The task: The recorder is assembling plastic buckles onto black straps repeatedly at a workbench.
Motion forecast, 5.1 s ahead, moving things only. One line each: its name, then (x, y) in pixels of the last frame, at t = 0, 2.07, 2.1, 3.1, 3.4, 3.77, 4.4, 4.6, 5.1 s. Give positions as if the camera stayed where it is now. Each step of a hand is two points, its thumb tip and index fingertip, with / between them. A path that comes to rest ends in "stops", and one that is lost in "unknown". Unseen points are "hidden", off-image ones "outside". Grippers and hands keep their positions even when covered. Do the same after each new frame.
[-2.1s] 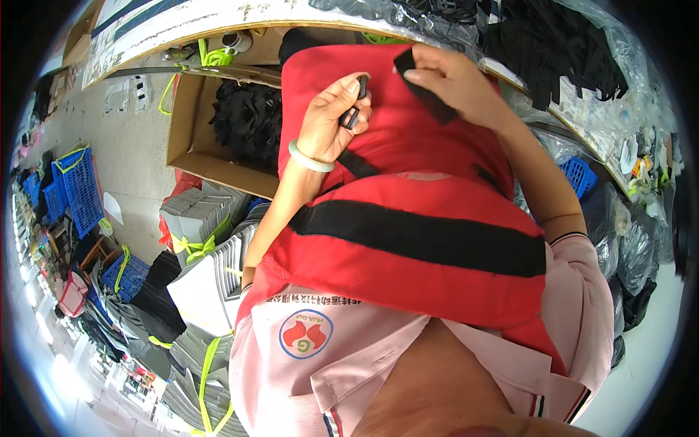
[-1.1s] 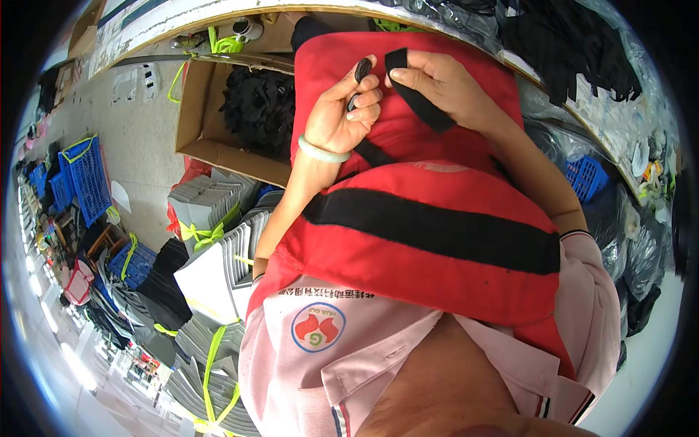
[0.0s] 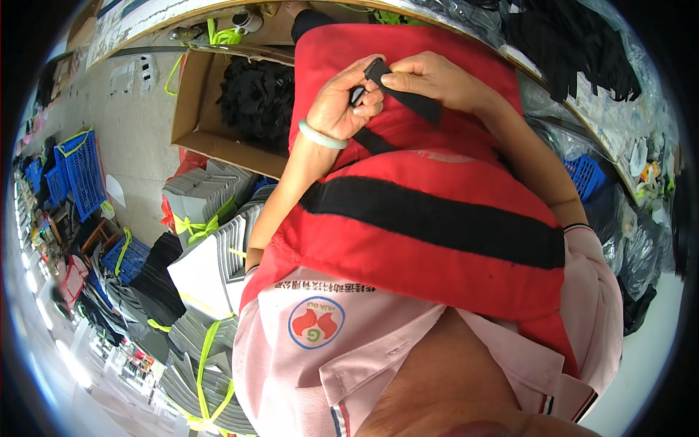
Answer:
black webbing strap: (406, 96) (382, 71) (384, 74) hidden hidden hidden hidden hidden hidden
black plastic buckle: (370, 71) (385, 65) (387, 67) hidden hidden hidden hidden hidden hidden
black plastic buckle: (356, 96) hidden hidden hidden (351, 65) (384, 60) (379, 58) (382, 58) (379, 63)
black webbing strap: hidden hidden hidden hidden hidden (442, 103) (435, 88) (432, 85) (398, 102)
left hand: (361, 65)/(378, 59) (375, 71)/(376, 60) (376, 74)/(378, 64) (266, 125)/(262, 97) (363, 70)/(372, 58) (375, 59)/(386, 65) (386, 74)/(389, 66) (383, 71)/(387, 60) (359, 51)/(377, 64)
right hand: (384, 84)/(400, 97) (401, 51)/(395, 61) (402, 51)/(394, 60) (543, 25)/(536, 12) (559, 5)/(562, 6) (414, 64)/(411, 71) (402, 57)/(397, 74) (403, 51)/(393, 64) (397, 65)/(392, 59)

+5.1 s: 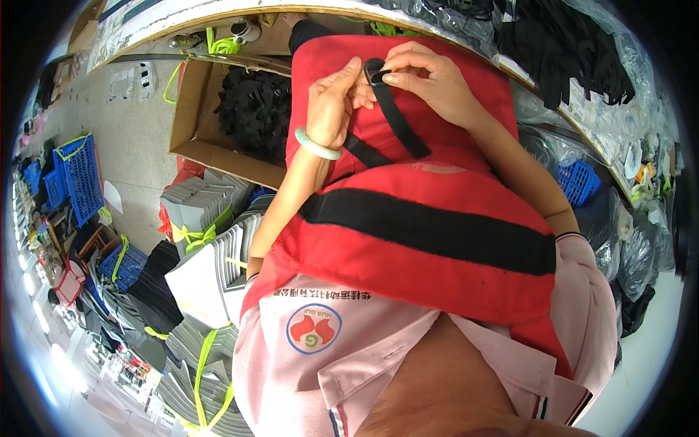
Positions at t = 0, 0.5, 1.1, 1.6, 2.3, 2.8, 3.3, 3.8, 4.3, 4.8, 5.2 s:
black plastic buckle: (375, 75) (376, 65) (384, 79) (388, 98) hidden hidden hidden hidden hidden hidden hidden
black webbing strap: (393, 114) (389, 85) (382, 84) (385, 93) hidden hidden hidden hidden hidden hidden hidden
handful of black plastic buckles: hidden hidden hidden hidden hidden hidden outside outside (421, 2) (418, 51) (413, 68)
black plastic buckle: hidden hidden hidden hidden hidden hidden hidden hidden (478, 4) (444, 29) (448, 41)
left hand: (356, 64)/(373, 76) (371, 68)/(374, 61) (375, 92)/(378, 80) (375, 105)/(380, 96) (332, 69)/(329, 49) outside outside outside outside (437, 25)/(440, 32) (444, 38)/(443, 41)
right hand: (392, 78)/(387, 71) (395, 73)/(396, 79) (397, 72)/(386, 76) (391, 69)/(385, 71) (380, 105)/(374, 105) (413, 106)/(408, 104) (419, 95)/(412, 95) (449, 13)/outside (495, 3)/(477, 3) (513, 33)/(506, 23) (523, 5)/outside

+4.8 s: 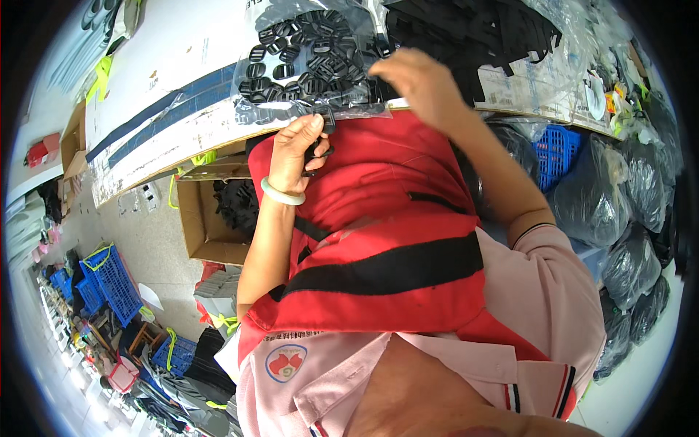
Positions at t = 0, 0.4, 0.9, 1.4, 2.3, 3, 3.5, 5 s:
handful of black plastic buckles: (312, 153) (313, 169) (289, 150) (282, 153) (281, 159) (276, 176) (282, 190) (284, 195)
black plastic buckle: (324, 120) (331, 130) (312, 123) (302, 127) (294, 130) (300, 148) (314, 173) hidden
black webbing strap: hidden hidden (359, 150) (351, 138) (313, 135) (301, 153) (306, 169) hidden
left hand: (316, 121)/(323, 123) (325, 131)/(329, 130) (317, 136)/(309, 129) (307, 139)/(299, 130) (295, 138)/(298, 139) (301, 157)/(293, 147) (317, 185)/(310, 175) (265, 164)/(272, 158)
right hand: (390, 76)/(378, 71) (379, 46)/(370, 39) (326, 128)/(330, 140) (317, 123)/(329, 134) (311, 127)/(311, 123) (305, 140)/(305, 145) (309, 153)/(307, 153) (299, 178)/(292, 170)

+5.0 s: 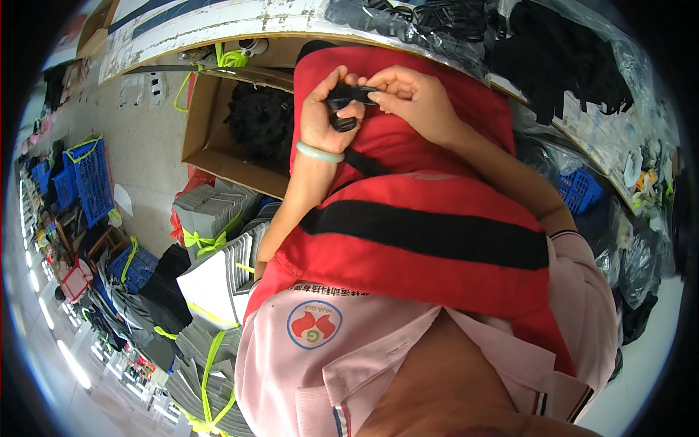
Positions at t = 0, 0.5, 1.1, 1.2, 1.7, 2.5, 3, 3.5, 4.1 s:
handful of black plastic buckles: (341, 114) (367, 131) (374, 130) (377, 128) (376, 130) (382, 132) (374, 96) (368, 96) (360, 96)
black plastic buckle: (365, 95) (394, 101) (392, 96) (396, 95) (397, 96) (410, 98) (409, 79) (401, 80) (397, 80)
black webbing strap: hidden hidden hidden hidden (510, 80) (512, 76) (444, 127) (427, 124) (411, 100)
left hand: (332, 73)/(346, 69) (382, 99)/(386, 102) (380, 92)/(389, 99) (384, 90)/(392, 99) (384, 92)/(392, 98) (400, 97)/(404, 101) (403, 93)/(402, 86) (386, 90)/(387, 87) (389, 85)/(388, 77)
right hand: (374, 100)/(369, 89) (456, 81)/(452, 75) (501, 62)/(504, 52) (502, 62)/(505, 52) (500, 65)/(501, 57) (513, 51)/(514, 43) (420, 92)/(417, 100) (416, 76)/(401, 82) (412, 90)/(417, 100)

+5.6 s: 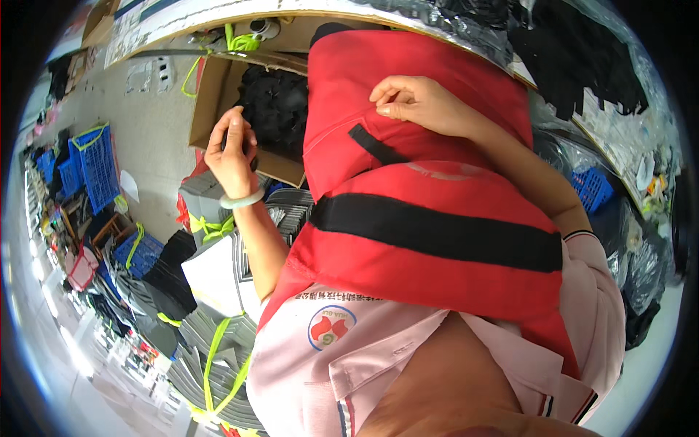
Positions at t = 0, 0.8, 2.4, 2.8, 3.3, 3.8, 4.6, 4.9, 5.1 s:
handful of black plastic buckles: (247, 151) (376, 111) (405, 103) (391, 78) (387, 80) (383, 82) (372, 92) (371, 97) (368, 99)
black plastic buckle: hidden (405, 108) (426, 78) (420, 59) (418, 69) (407, 56) (418, 77) (419, 81) (413, 87)
black webbing strap: hidden hidden hidden (463, 103) (439, 89) (441, 62) (415, 85) stops
left hand: (238, 118)/(242, 110) (401, 115)/(400, 107) (418, 79)/(424, 87) (418, 66)/(424, 68) (413, 75)/(415, 66) (401, 59)/(407, 61) (409, 85)/(411, 74) (408, 90)/(409, 79) (402, 99)/(403, 88)
right hand: (382, 107)/(376, 99) (412, 110)/(418, 104) (512, 28)/(513, 15) (451, 69)/(443, 69) (438, 58)/(424, 62) (460, 56)/(451, 51) (432, 63)/(422, 66) (426, 66)/(422, 66) (419, 69)/(420, 65)

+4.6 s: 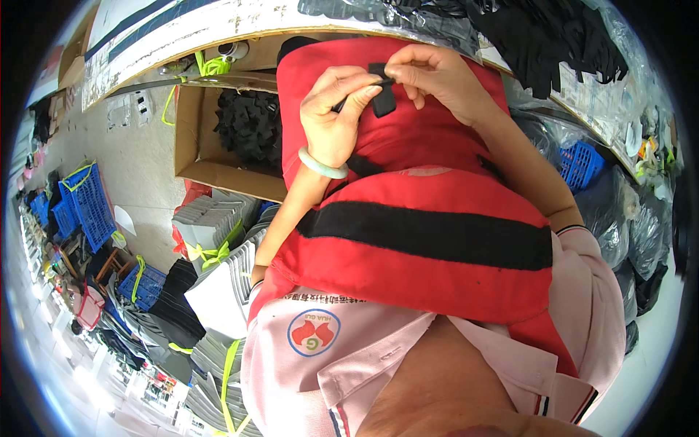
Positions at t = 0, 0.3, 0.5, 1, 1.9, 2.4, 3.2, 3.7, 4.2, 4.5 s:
handful of black plastic buckles: (340, 105) (339, 110) (336, 112) (243, 143) (297, 117) (336, 102) (336, 104) (327, 99) (332, 115) (331, 119)
black plastic buckle: hidden hidden hidden hidden (360, 87) (356, 74) (362, 86) (362, 81) (372, 96) (373, 99)
black webbing strap: hidden hidden hidden (483, 24) (400, 101) (405, 110) (355, 85) (371, 95) (372, 104) (372, 107)
left hand: (376, 91)/(376, 80) (376, 96)/(376, 86) (371, 107)/(370, 96) (244, 146)/(238, 125) (355, 87)/(368, 97) (361, 87)/(365, 75) (348, 83)/(359, 84) (352, 82)/(351, 72) (366, 107)/(366, 92) (363, 111)/(365, 99)
right hand: (397, 65)/(388, 69) (391, 69)/(388, 69) (385, 73)/(386, 69) (484, 30)/(481, 11) (383, 75)/(380, 82) (387, 88)/(380, 100) (372, 79)/(368, 76) (378, 94)/(386, 102) (376, 83)/(374, 94) (372, 84)/(372, 79)

